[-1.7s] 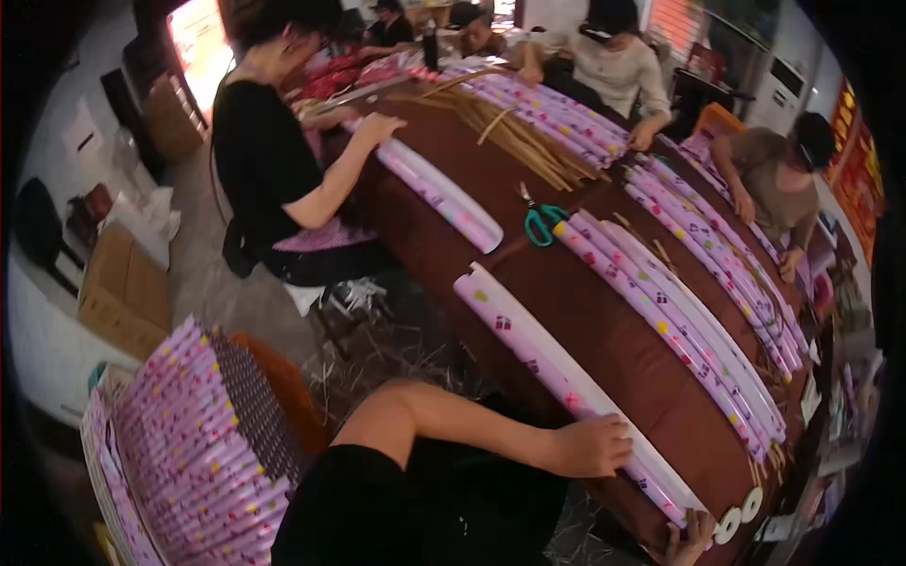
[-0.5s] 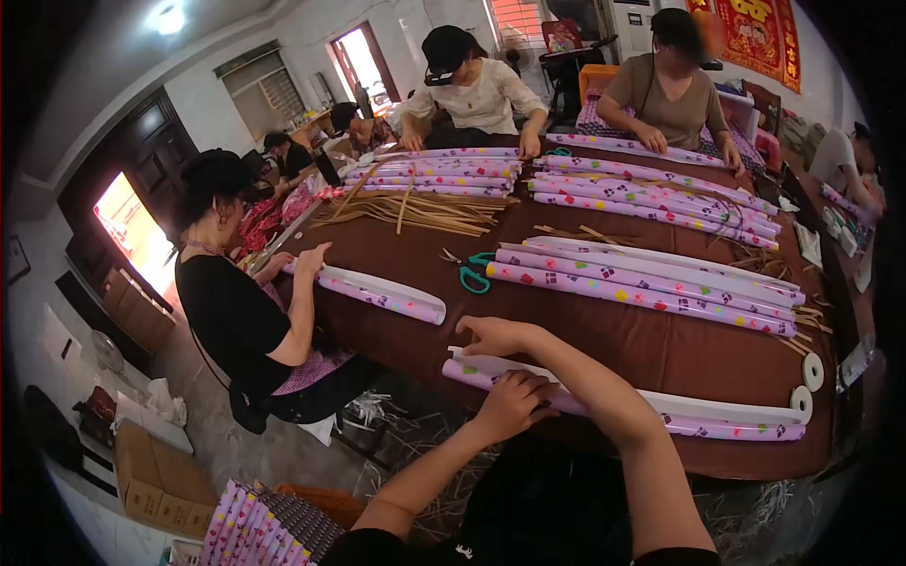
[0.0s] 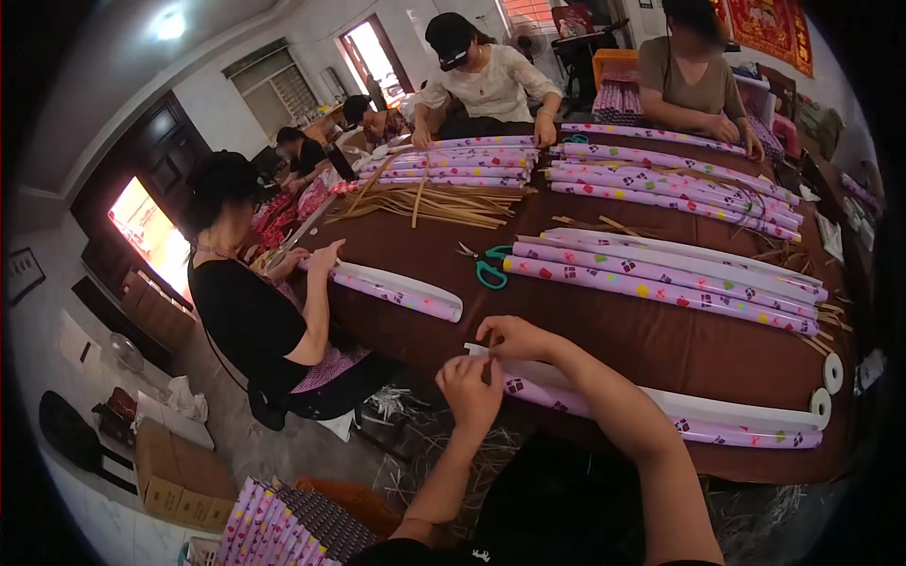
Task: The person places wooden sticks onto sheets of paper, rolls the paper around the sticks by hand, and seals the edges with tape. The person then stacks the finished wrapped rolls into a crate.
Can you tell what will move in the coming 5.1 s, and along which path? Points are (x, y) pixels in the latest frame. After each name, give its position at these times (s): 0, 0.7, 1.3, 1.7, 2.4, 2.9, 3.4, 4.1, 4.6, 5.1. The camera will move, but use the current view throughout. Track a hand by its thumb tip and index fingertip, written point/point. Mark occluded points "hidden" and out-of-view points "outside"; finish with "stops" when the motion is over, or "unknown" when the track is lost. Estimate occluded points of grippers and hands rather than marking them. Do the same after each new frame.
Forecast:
purple patterned wrapping paper roll: (648, 409) (628, 414) (634, 405) (639, 406) (638, 406) (638, 407) (632, 410) stops
left hand: (495, 363)/(486, 358) (471, 349)/(452, 329) (466, 351)/(449, 332) (468, 353)/(450, 332) (467, 354)/(449, 332) (469, 351)/(448, 330) (468, 348)/(446, 329) (460, 345)/(443, 318) (464, 345)/(452, 323) (465, 342)/(461, 319)
right hand: (492, 354)/(480, 339) (480, 357)/(481, 350) (476, 353)/(476, 349) (477, 354)/(483, 349) (477, 354)/(483, 349) (477, 351)/(481, 347) (474, 352)/(481, 347) (479, 330)/(484, 325) stops

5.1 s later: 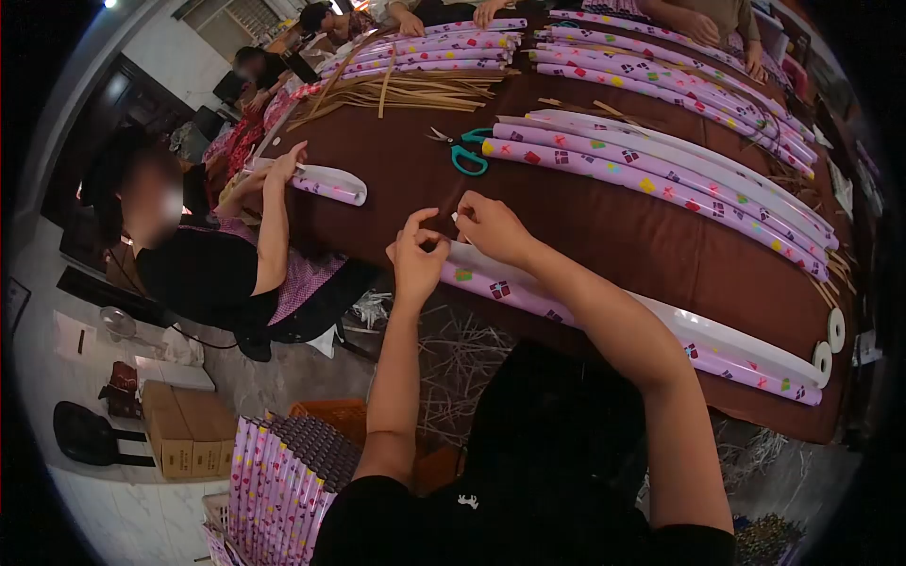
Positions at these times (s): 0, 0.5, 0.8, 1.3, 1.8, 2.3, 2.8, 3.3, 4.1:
purple patterned wrapping paper roll: (633, 318) (649, 329) (640, 325) (672, 333) (667, 330) (663, 328) (663, 331) (663, 329) (636, 324)
white tape backing strip: (456, 224) (474, 229) (497, 223) (713, 179) (805, 347) (820, 436) (842, 421) (842, 421) (846, 399)
left hand: (440, 239)/(434, 213) (475, 241)/(467, 223) (598, 330)/(597, 311) (603, 337)/(614, 312) unknown
right hand: (458, 218)/(464, 219) (467, 207)/(472, 205) (480, 187)/(484, 195) (632, 28)/(635, 31) unknown

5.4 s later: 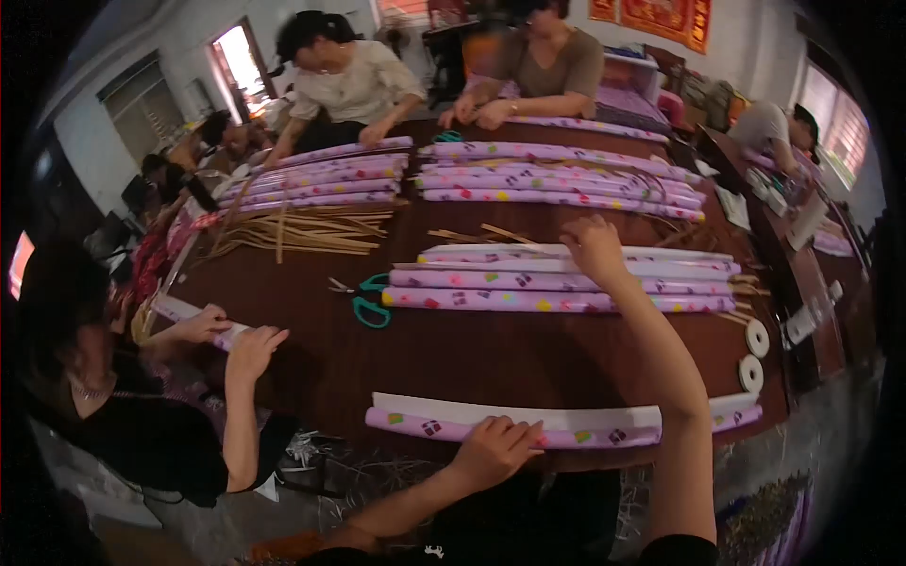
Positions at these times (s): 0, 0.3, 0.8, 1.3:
thin wooden stick: hidden (516, 235) (584, 126) (640, 195)
right hand: (566, 247)/(569, 235) (563, 227)/(566, 216) (645, 99)/(639, 91) (718, 74)/(723, 111)

